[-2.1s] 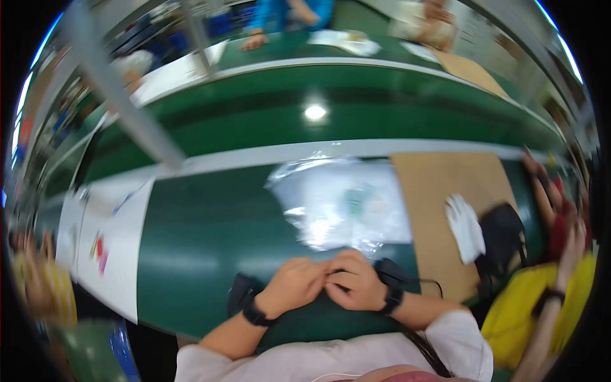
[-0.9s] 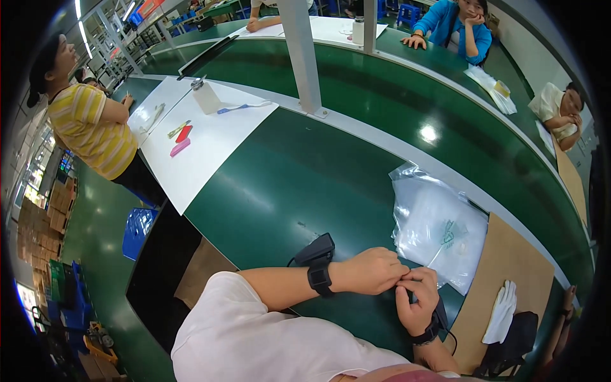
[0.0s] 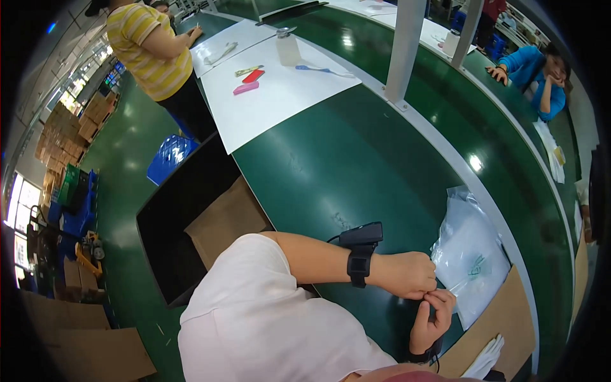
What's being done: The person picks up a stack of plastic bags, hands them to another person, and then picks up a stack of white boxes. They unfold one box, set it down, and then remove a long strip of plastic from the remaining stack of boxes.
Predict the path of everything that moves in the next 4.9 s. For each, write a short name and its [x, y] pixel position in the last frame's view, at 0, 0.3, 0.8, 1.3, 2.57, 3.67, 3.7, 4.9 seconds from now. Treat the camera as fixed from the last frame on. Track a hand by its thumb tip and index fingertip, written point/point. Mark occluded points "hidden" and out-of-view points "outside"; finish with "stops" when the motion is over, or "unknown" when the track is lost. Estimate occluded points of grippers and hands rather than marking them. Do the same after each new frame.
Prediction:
left hand: [421, 296]/[421, 288] [420, 299]/[420, 291] [415, 286]/[427, 286] [418, 287]/[427, 287] [423, 289]/[424, 284] [418, 290]/[419, 285] [416, 287]/[418, 283] [416, 269]/[424, 269]

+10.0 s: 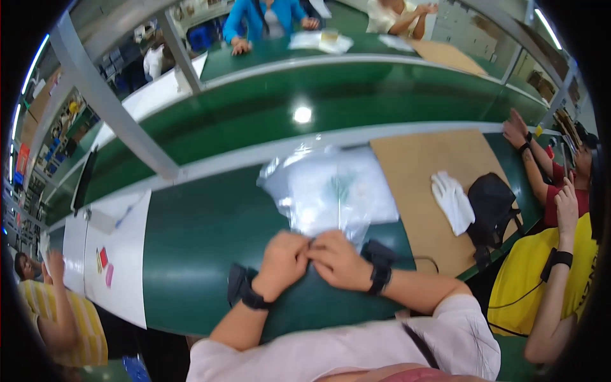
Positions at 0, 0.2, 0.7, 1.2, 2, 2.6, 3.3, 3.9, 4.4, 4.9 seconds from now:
stack of clear plastic bags: [332, 189] [332, 189] [323, 193] [323, 190] [325, 194] [330, 192] [337, 169] [343, 162] [351, 187] [354, 192]
small roll of clear tape: [363, 188] hidden hidden hidden hidden [343, 160] hidden hidden [363, 168] [363, 168]
left hand: [306, 248]/[309, 240] [270, 218]/[256, 203] [291, 185]/[264, 173] [309, 178]/[304, 174] [329, 169]/[322, 166] [334, 175]/[331, 168] [326, 154]/[321, 140] [295, 146]/[315, 128] [323, 183]/[324, 164] [336, 188]/[337, 164]
right hand: [318, 260]/[309, 252] [338, 226]/[331, 201] [353, 190]/[354, 162] [339, 178]/[340, 159] [336, 178]/[339, 157] [339, 173]/[342, 149] [383, 171]/[380, 155] [395, 138]/[374, 138] [413, 159]/[379, 153] [384, 188]/[370, 175]

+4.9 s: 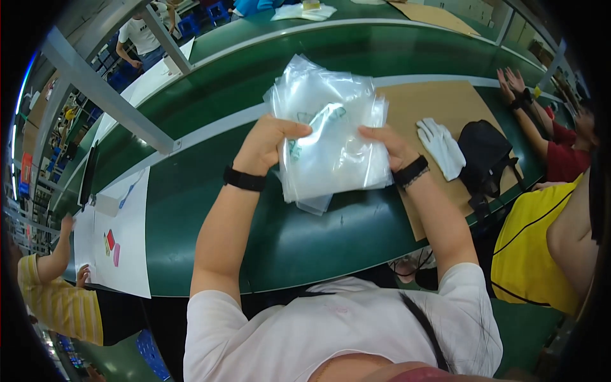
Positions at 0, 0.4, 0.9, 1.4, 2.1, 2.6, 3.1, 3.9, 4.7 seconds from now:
stack of clear plastic bags: [330, 134] [349, 136] [404, 122] [410, 129] [448, 148] [454, 140] [459, 150] [506, 211] hidden
left hand: [309, 129]/[312, 110] [310, 108]/[325, 109] [345, 84]/[377, 92] [388, 99]/[406, 104] [402, 83]/[424, 111] [408, 104]/[411, 104] [412, 215]/[424, 208] [429, 273]/[444, 260] [460, 262]/[462, 251]
right hand: [361, 129]/[348, 120] [381, 128]/[374, 113] [444, 123]/[427, 121] [439, 126]/[427, 120] [481, 149]/[466, 139] [485, 151]/[476, 145] [417, 212]/[409, 210] [529, 184]/[524, 161] [559, 283]/[562, 267]

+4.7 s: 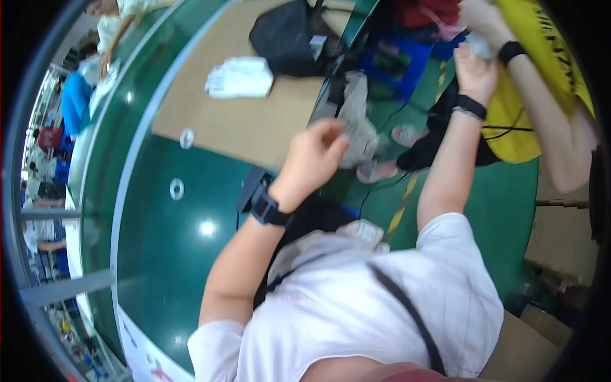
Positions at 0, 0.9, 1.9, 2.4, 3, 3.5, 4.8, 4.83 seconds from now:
grey-white plastic carrier bag: [355, 124] [355, 124] [329, 133] [335, 144] [340, 146] [354, 148] [282, 164] [282, 164]
left hand: [345, 140]/[340, 128] [261, 159]/[259, 132] [296, 68]/[291, 49] [296, 64]/[292, 46] [292, 72]/[287, 54] [299, 66]/[295, 52] [151, 31]/[168, 22] [130, 44]/[147, 33]
right hand: [494, 54]/[481, 39] [298, 109]/[307, 92] [357, 152]/[360, 150] [364, 160]/[371, 153] [363, 163]/[371, 155] [358, 158]/[367, 156] [347, 75]/[304, 55] [340, 34]/[288, 15]

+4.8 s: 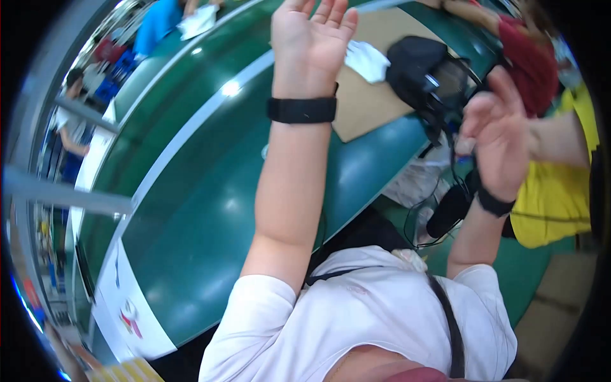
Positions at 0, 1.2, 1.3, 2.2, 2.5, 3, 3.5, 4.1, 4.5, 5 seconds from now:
left hand: outside [145, 57]/[148, 60] [145, 58]/[147, 61] [55, 284]/[46, 277] [52, 269]/[45, 263] [67, 286]/[56, 281] [68, 307]/[59, 302] [86, 309]/[109, 306] [77, 306]/[102, 312] [83, 306]/[97, 308]
right hand: [510, 114]/[477, 72] outside outside outside [250, 3]/[251, 7] [249, 71]/[253, 65] [249, 74]/[255, 65] [247, 77]/[249, 69] stops

